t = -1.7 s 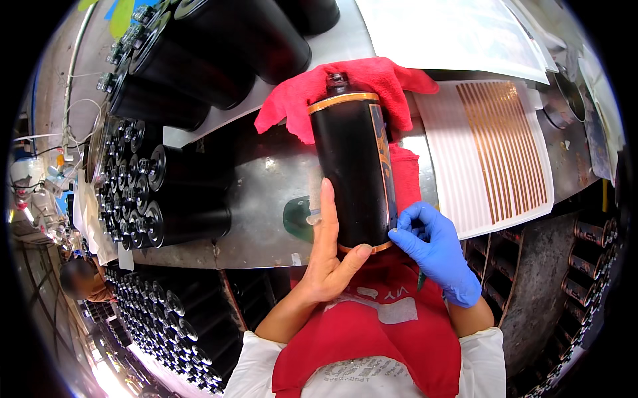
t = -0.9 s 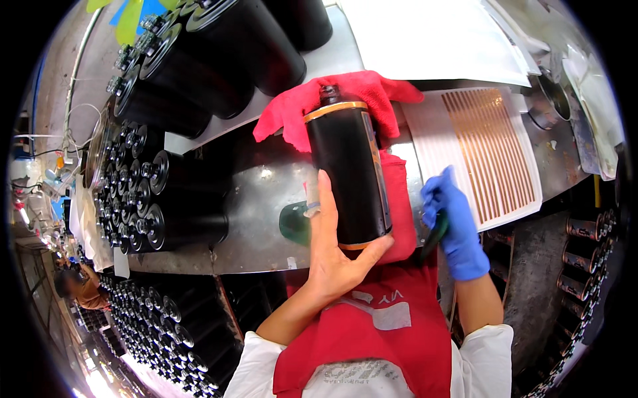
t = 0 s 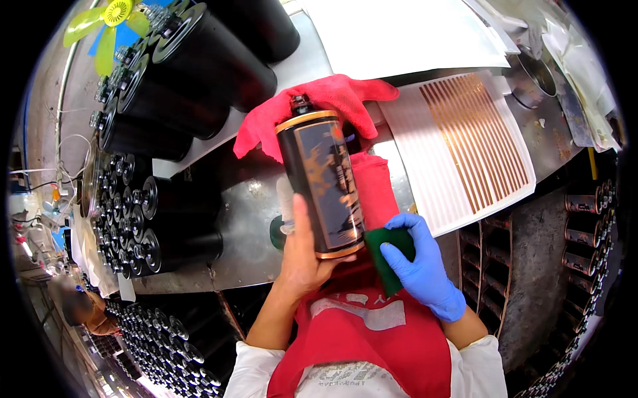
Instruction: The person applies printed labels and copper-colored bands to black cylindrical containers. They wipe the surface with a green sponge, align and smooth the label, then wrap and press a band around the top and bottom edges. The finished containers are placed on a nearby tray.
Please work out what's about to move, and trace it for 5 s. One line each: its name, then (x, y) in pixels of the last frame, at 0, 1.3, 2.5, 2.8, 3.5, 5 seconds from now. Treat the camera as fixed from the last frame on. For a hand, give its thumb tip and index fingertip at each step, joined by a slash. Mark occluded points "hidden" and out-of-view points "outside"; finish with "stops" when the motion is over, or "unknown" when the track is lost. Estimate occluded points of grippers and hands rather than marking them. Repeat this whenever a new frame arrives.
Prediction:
black bottle with label and copper bands: (321, 181) (320, 181) (320, 175) (322, 181) (332, 189) (567, 285)
black cylindrical bottle: (219, 58) (219, 58) (219, 58) (219, 58) (219, 58) (200, 63)
green squeegee pad: (389, 254) (403, 241) (368, 260) (411, 232) (350, 112) (577, 296)
left hand: (352, 249)/(306, 191) (336, 245)/(283, 196) (344, 244)/(300, 193) (342, 261)/(289, 227) (268, 234)/(251, 219) (123, 37)/(108, 64)
right hand: (386, 246)/(394, 221) (404, 231)/(410, 212) (371, 254)/(376, 230) (413, 217)/(415, 201) (301, 101)/(301, 92) (588, 287)/(586, 294)

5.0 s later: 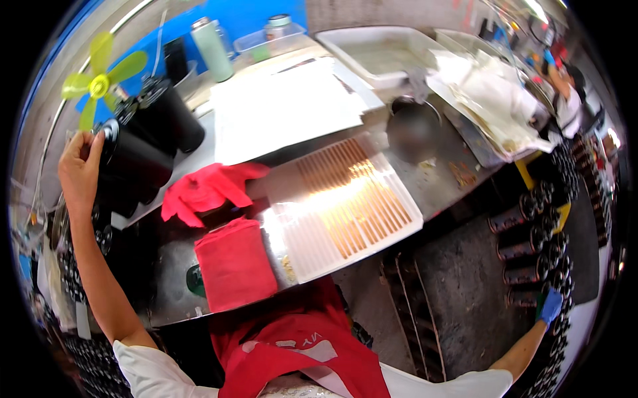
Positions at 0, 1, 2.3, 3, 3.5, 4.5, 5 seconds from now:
black cylindrical bottle: (135, 159) (222, 245) (209, 239) (206, 238) (180, 221) stops
green squeegee pad: (541, 301) (274, 164) (374, 134) (298, 155) (228, 264) (239, 228) (238, 234)
printed decorative label: hidden hidden (340, 117) (284, 95) (205, 281) (219, 247) (192, 269)
white translucent cover sheet: (284, 109) (252, 110) (439, 74) (439, 74) hidden hidden hidden
left hand: (97, 135)/(90, 148) (200, 197)/(199, 196) (204, 249)/(176, 219) (210, 252)/(188, 221) (161, 276)/(181, 247) (186, 218)/(186, 218) (169, 277)/(160, 270)
right hand: (551, 287)/(552, 294) (249, 160)/(249, 152) (354, 116)/(367, 113) (291, 119)/(288, 109) (203, 248)/(200, 234) (218, 204)/(224, 206) (209, 255)/(210, 249)

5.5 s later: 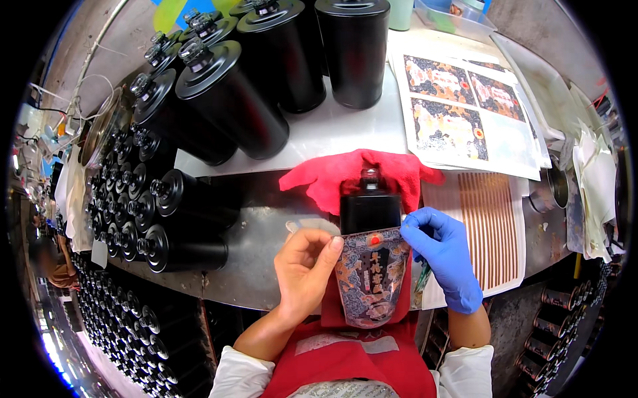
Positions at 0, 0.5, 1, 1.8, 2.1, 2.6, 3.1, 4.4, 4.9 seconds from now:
black cylindrical bottle: (371, 239) (371, 239) (371, 239) (371, 239) (371, 239) (374, 254) (369, 256) stops
green squeegee pad: (423, 276) (417, 262) (423, 304) (417, 334) (413, 321) (404, 296) (421, 317) hidden (407, 290)
dark green rounded squeegee pad: (295, 269) (295, 269) (295, 269) (295, 269) (295, 269) (295, 269) (295, 269) (302, 276) (321, 272)
printed decorative label: (372, 277) (372, 262) (373, 257) (373, 252) (374, 252) (373, 255) (368, 257) stops
left hand: (337, 243)/(333, 242) (338, 218)/(335, 220) (344, 278)/(341, 277) (344, 302)/(340, 302) (330, 293)/(324, 271) (375, 268)/(341, 208) (353, 277)/(322, 207) (304, 288)/(291, 259) (322, 257)/(313, 234)
right hand: (404, 230)/(406, 229) (401, 211)/(402, 214) (402, 267)/(404, 263) (395, 300)/(402, 300) (408, 285)/(410, 272) (387, 272)/(401, 199) (396, 291)/(408, 235) (393, 200)/(378, 189) (406, 282)/(415, 263)

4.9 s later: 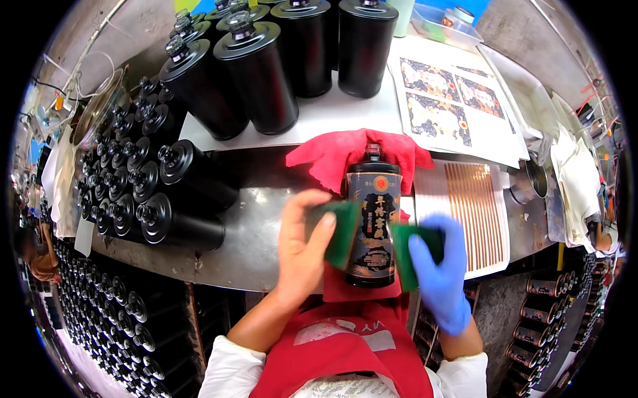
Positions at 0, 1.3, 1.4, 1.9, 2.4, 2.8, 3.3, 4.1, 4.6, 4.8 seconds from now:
green squeegee pad: (414, 251) (391, 240) (406, 243) (418, 202) (411, 160) (420, 166) (366, 297) (431, 322) (458, 331) (477, 349)
dark green rounded squeegee pad: (337, 231) (359, 251) (339, 250) (295, 241) (302, 249) stops
printed decorative label: (374, 225) (374, 225) (374, 225) (374, 225) (366, 226) (383, 221) (384, 220) (386, 221) (374, 221) (388, 210)
thin copper band strip: hidden hidden hidden hidden hidden hidden hidden (453, 222) (458, 273) (448, 279)
left hand: (334, 220)/(326, 199) (352, 243)/(338, 228) (341, 243)/(327, 229) (298, 239)/(288, 228) (339, 276)/(339, 253) (341, 276)/(344, 262) (349, 281)/(324, 254) (367, 273)/(349, 218) (363, 291)/(334, 217) (402, 311)/(402, 228)
right hand: (412, 243)/(420, 224) (403, 229)/(414, 212) (410, 233)/(420, 217) (410, 222)/(425, 210) (410, 179)/(415, 169) (414, 211)/(415, 194) (380, 289)/(376, 278) (457, 281)/(451, 285) (462, 297)/(460, 296) (459, 312)/(461, 304)

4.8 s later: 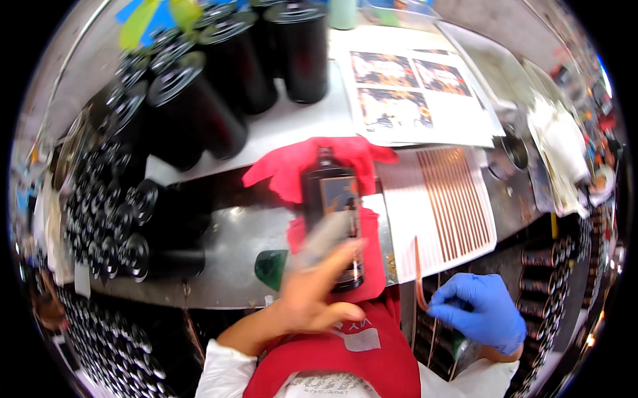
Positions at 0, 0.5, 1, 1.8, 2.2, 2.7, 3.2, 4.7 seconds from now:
green squeegee pad: (459, 346) (496, 222) (476, 196) (512, 212) (474, 201) (469, 200) (461, 199) (393, 218)
thin copper band strip: (419, 279) (388, 205) (374, 182) (408, 189) (374, 181) (373, 183) (372, 185) (331, 189)
left hand: (370, 319)/(356, 239) (311, 218)/(311, 217) (303, 184)/(300, 186) (328, 201)/(324, 196) (305, 189)/(300, 187) (304, 183)/(299, 183) (307, 182)/(291, 187) (349, 308)/(318, 246)
right hand: (434, 311)/(436, 302) (466, 186)/(468, 188) (452, 164)/(452, 169) (488, 171)/(493, 175) (448, 168)/(450, 172) (444, 170)/(446, 174) (438, 170)/(440, 175) (360, 179)/(363, 183)

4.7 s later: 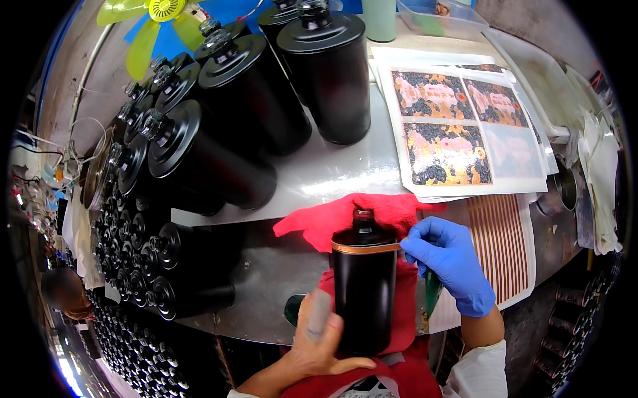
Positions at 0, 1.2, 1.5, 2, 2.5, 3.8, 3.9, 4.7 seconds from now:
green squeegee pad: (432, 291) (430, 293) (429, 300) (429, 301) (414, 296) (449, 267) (451, 266) (405, 254)
left hand: (374, 363)/(349, 311) (351, 335)/(312, 278) (362, 244)/(319, 197) (356, 249)/(327, 196) (377, 268)/(352, 218) (361, 245)/(335, 205) (364, 245)/(336, 204) (396, 350)/(369, 293)
right hand: (402, 244)/(405, 246) (411, 246)/(414, 249) (407, 259)/(410, 260) (405, 257)/(408, 255) (384, 249)/(393, 239) (441, 211)/(433, 223) (444, 211)/(433, 225) (406, 245)/(415, 218)

